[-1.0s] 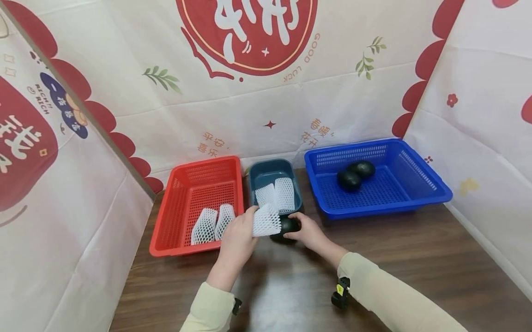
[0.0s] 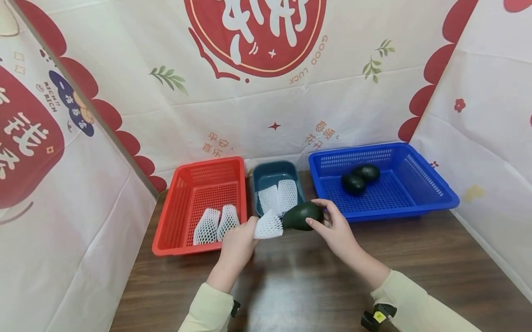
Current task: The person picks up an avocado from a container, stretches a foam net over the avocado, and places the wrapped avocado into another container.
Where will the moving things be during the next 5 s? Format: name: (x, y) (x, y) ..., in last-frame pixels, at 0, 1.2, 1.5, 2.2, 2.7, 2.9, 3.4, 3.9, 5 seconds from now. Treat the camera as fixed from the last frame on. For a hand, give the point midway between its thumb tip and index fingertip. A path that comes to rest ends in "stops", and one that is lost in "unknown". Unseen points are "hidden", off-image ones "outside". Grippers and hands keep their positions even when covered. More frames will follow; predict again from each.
dark green avocado: (303, 217) (285, 225) (279, 226) (277, 230) (273, 233) (273, 233) (275, 230) (267, 232) (204, 227)
white foam net sleeve: (268, 226) (272, 230) (266, 229) (271, 232) (273, 234) (272, 234) (270, 232) (272, 229) (204, 221)
left hand: (269, 227) (280, 226) (277, 226) (284, 225) (288, 227) (286, 227) (286, 229) (277, 227) (216, 224)
right hand: (317, 210) (295, 223) (298, 224) (293, 230) (290, 232) (290, 232) (292, 233) (294, 225) (255, 235)

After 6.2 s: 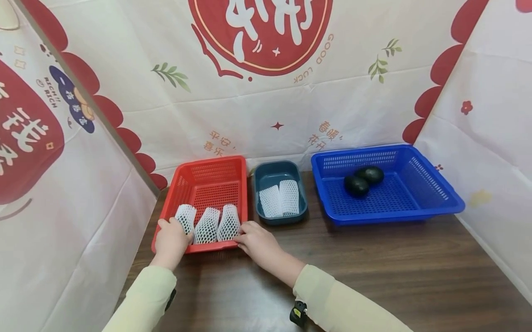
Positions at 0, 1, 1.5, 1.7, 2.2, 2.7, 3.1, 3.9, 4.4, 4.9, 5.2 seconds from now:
left hand: (190, 231) (196, 236) (193, 232) (193, 231) (215, 223) (248, 220) (276, 217) (331, 217) (350, 216) stops
right hand: (244, 243) (242, 243) (242, 243) (242, 242) (252, 246) (294, 222) (328, 201) (364, 180) (371, 182) unknown

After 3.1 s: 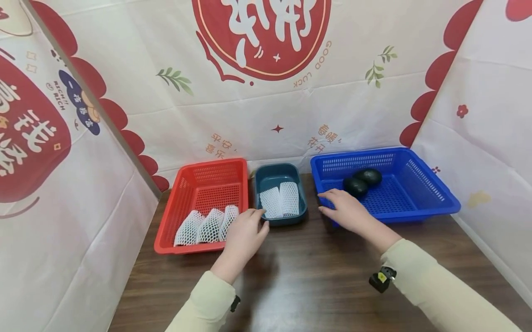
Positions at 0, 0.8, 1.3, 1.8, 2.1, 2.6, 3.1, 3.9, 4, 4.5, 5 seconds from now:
dark green avocado: (355, 187) (352, 187) (353, 187) (353, 187) (353, 187) (354, 188) (354, 190) (340, 196) (335, 198) (313, 214) (301, 228)
left hand: (276, 217) (330, 217) (349, 216) (349, 218) (350, 218) (350, 218) (350, 217) (324, 203) (321, 205) (307, 214) (294, 224)
right hand: (327, 202) (362, 181) (369, 183) unknown

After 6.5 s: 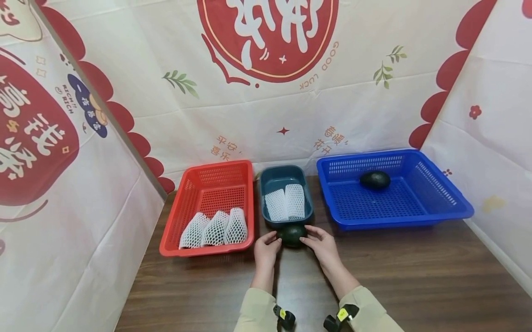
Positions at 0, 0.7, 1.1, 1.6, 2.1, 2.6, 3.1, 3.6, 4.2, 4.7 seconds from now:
white foam net sleeve: (276, 205) (276, 205) (276, 205) (276, 205) (275, 204) (275, 201) (278, 207) (289, 228) (282, 231) (275, 230)
left hand: (288, 235) (288, 232) (295, 227) (296, 228) (292, 230) (291, 228) (287, 223) (294, 224) (283, 224) (276, 224)
right hand: (311, 232) (313, 227) (303, 217) (297, 216) (293, 217) (293, 211) (299, 203) (300, 215) (304, 216) (308, 230)

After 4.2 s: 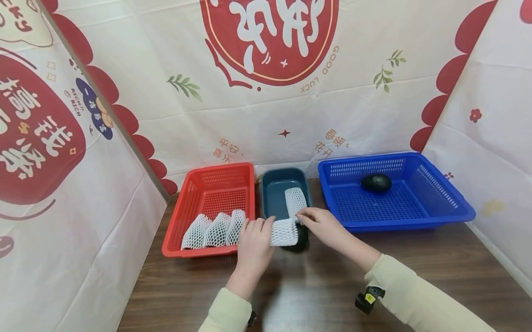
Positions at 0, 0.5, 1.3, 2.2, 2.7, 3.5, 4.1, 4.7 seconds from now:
dark green avocado: (298, 241) (295, 239) (299, 230) (296, 224) (291, 228) (285, 231) (282, 234) (281, 236)
white foam net sleeve: (283, 232) (275, 230) (270, 229) (274, 231) (277, 232) (277, 234) (280, 236) (282, 237)
left hand: (284, 225) (277, 225) (273, 226) (279, 227) (282, 228) (286, 226) (294, 226) (299, 227)
right hand: (305, 218) (309, 232) (312, 226) (312, 220) (304, 226) (303, 231) (300, 230) (300, 235)

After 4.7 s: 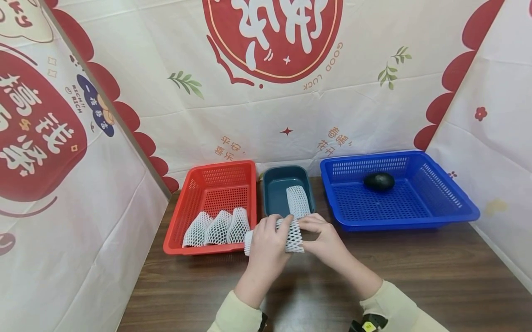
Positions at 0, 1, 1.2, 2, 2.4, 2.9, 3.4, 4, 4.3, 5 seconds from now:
dark green avocado: (283, 235) (287, 236) (289, 235) (291, 240) (289, 229) (289, 226) (288, 224) (289, 217) (286, 216) (263, 214)
white foam net sleeve: (283, 236) (288, 236) (291, 235) (293, 242) (287, 228) (288, 222) (288, 224) (291, 218) (285, 216) (262, 213)
left hand: (301, 226) (306, 225) (305, 232) (301, 236) (288, 220) (288, 217) (289, 220) (286, 222) (273, 212) (260, 204)
right hand: (301, 234) (301, 234) (303, 232) (308, 216) (303, 225) (300, 227) (298, 229) (301, 217) (302, 216) (279, 218)

